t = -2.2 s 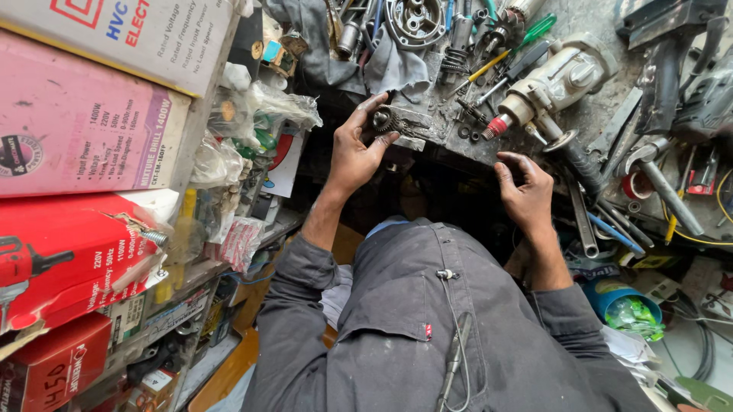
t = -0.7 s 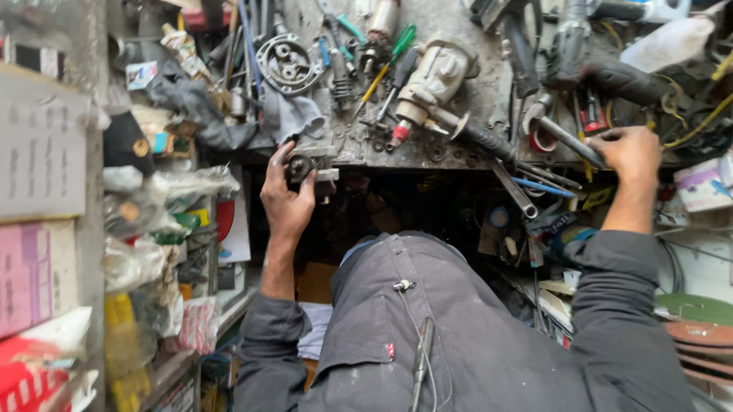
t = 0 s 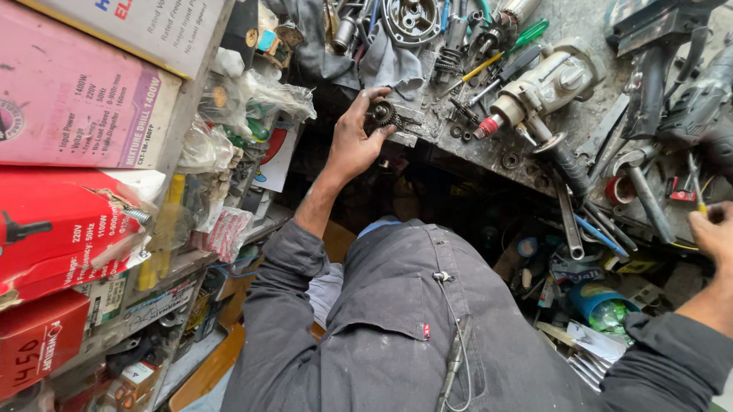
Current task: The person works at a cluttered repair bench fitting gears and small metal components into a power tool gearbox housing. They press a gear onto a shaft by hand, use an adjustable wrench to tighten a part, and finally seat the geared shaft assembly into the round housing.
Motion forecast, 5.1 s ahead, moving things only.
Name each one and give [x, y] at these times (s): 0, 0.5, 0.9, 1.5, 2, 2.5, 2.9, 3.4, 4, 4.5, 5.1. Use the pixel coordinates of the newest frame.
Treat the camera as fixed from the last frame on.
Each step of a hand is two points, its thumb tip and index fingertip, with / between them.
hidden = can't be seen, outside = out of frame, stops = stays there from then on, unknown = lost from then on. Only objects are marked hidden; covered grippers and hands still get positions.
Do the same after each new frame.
yellow-handled screwdriver: [700, 200] [562, 190] [424, 176] [394, 174] [398, 166] [394, 166] [401, 164] [397, 166] [404, 173] [356, 186] [341, 151]
steel gear on a shaft: [383, 112] [382, 112] [383, 113] [385, 115] [389, 112] [394, 116] stops
left hand: [391, 129]/[385, 92] [391, 127]/[387, 88] [391, 131]/[389, 89] [388, 133]/[392, 92] [394, 128]/[395, 89] [389, 127]/[401, 97] [391, 127]/[405, 98] [394, 127]/[404, 101] [394, 129]/[406, 100] [393, 130]/[409, 100] [392, 132]/[403, 101]
right hand: [665, 206]/[683, 207] [565, 204]/[569, 193] [434, 184]/[435, 174] [404, 180]/[408, 174] [417, 172]/[420, 163] [413, 173]/[418, 169] [421, 170]/[424, 165] [423, 172]/[426, 171] [421, 177]/[408, 174] [354, 170]/[353, 175] [327, 143]/[324, 140]

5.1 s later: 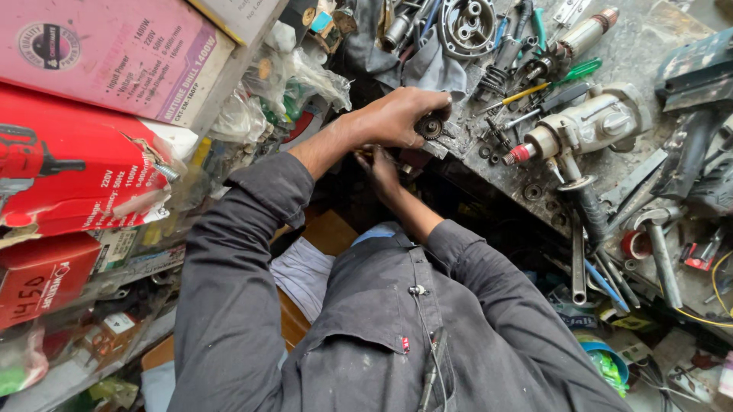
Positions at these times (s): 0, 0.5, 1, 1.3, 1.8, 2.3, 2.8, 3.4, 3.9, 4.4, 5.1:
yellow-handled screwdriver: [366, 149] [413, 174] [410, 181] [420, 182] [421, 180] [419, 177] [423, 182] [430, 185] [414, 175] [427, 185] [384, 163]
right hand: [354, 137]/[351, 134] [406, 173]/[416, 174] [401, 187]/[410, 190] [413, 186]/[421, 189] [415, 186]/[420, 186] [410, 183]/[424, 187] [415, 188]/[418, 184] [430, 189]/[431, 187] [415, 181]/[412, 184] [432, 194]/[429, 210] [358, 135]/[344, 136]

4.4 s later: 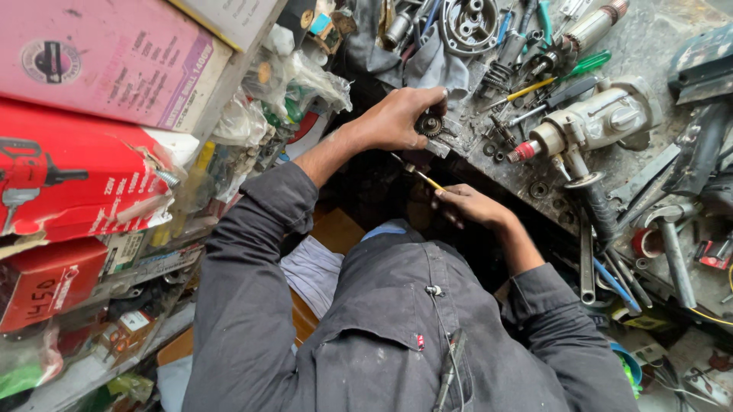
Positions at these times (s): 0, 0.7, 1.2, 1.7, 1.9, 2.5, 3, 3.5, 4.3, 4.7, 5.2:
yellow-handled screwdriver: [432, 183] [389, 162] [438, 190] [421, 177] [423, 178] [414, 173] [415, 176] [466, 198] [386, 166] [395, 163] [406, 160]
left hand: [424, 138]/[436, 109] [425, 141]/[437, 114] [424, 141]/[436, 114] [424, 141]/[436, 115] [426, 140]/[438, 113] [433, 147]/[438, 115] [432, 148]/[437, 115] [438, 145]/[441, 111] [435, 136]/[456, 112] [428, 131]/[458, 116] [429, 137]/[453, 116]
right hand: [436, 193]/[434, 208] [361, 134]/[348, 136] [427, 188]/[406, 196] [418, 183]/[417, 177] [420, 180]/[422, 174] [400, 163]/[399, 151] [405, 169]/[405, 154] [473, 208]/[482, 200] [408, 164]/[421, 163] [397, 163]/[404, 163] [405, 167]/[410, 169]

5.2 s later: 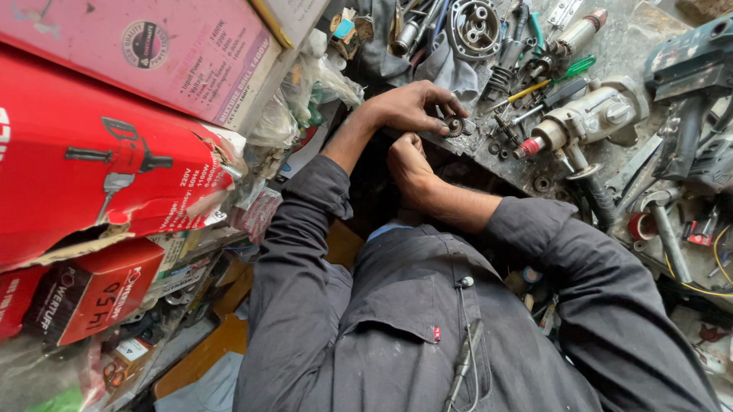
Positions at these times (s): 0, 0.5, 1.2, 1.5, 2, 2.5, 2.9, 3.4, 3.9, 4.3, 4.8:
yellow-handled screwdriver: [423, 159] [433, 155] [473, 172] [493, 180] [531, 195] [682, 252] [679, 241] [674, 227] [680, 219] stops
flat metal washer: [577, 191] [577, 191] [577, 191] [577, 191] [577, 191] [577, 191] [577, 191] [577, 191] [577, 191] [577, 191] [550, 182]
left hand: [445, 136]/[466, 115] [442, 133]/[467, 116] [442, 135]/[469, 117] [449, 143]/[462, 110] [444, 143]/[462, 116] [454, 143]/[456, 111] [451, 143]/[459, 114] [451, 142]/[461, 113] [450, 143]/[455, 112] [454, 150]/[455, 107] [455, 144]/[452, 112]
right hand: [415, 168]/[422, 169] [432, 168]/[441, 172] [436, 173]/[444, 174] [432, 171]/[442, 170] [541, 207]/[540, 199] [672, 274]/[679, 268] [674, 255]/[681, 249] [683, 239]/[680, 229] [578, 226]/[583, 221] [556, 219]/[563, 215] [550, 185]/[557, 179]

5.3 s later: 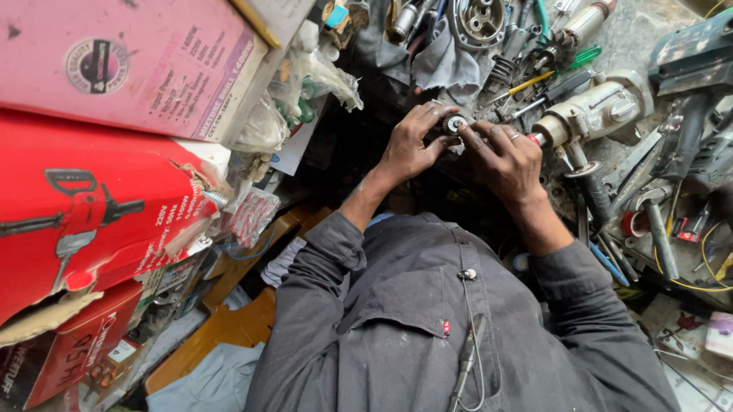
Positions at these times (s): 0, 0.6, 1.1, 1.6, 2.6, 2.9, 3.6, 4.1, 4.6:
shiny hex nut: hidden hidden hidden [554, 201] [522, 194] [498, 164] [382, 115] [386, 124] [461, 167]
dark steel nut: hidden hidden hidden hidden hidden hidden [466, 83] [496, 95] [502, 165]
left hand: [454, 141]/[457, 107] [456, 143]/[458, 106] [450, 142]/[454, 108] [451, 142]/[454, 110] [455, 143]/[458, 109] [461, 143]/[461, 102] [399, 114]/[393, 98] [402, 130]/[397, 113] [479, 183]/[484, 153]
right hand: [469, 143]/[460, 123] [466, 135]/[468, 120] [594, 200]/[599, 194] [549, 191]/[561, 200] [523, 204]/[531, 187] [494, 171]/[502, 160] [454, 87]/[457, 75] [498, 106]/[494, 91] [519, 170]/[497, 158]

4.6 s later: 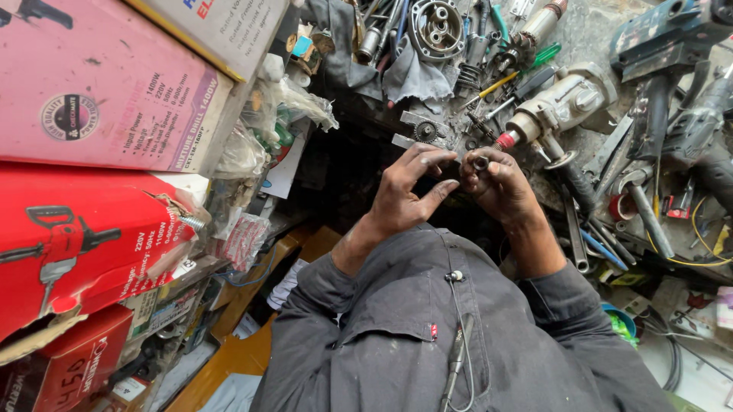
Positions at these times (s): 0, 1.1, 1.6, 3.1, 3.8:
shiny hex nut: [436, 171] [402, 177] [392, 175] [394, 172] [410, 142]
dark steel nut: [479, 165] [430, 130] stops
left hand: [454, 184]/[453, 154] [422, 181]/[415, 166] [408, 178]/[402, 165] [410, 175]/[404, 163] [426, 145]/[420, 122]
right hand: [494, 167]/[473, 158] [440, 144]/[436, 125] [427, 141]/[429, 124] [434, 137]/[439, 125] [434, 129]/[438, 123]

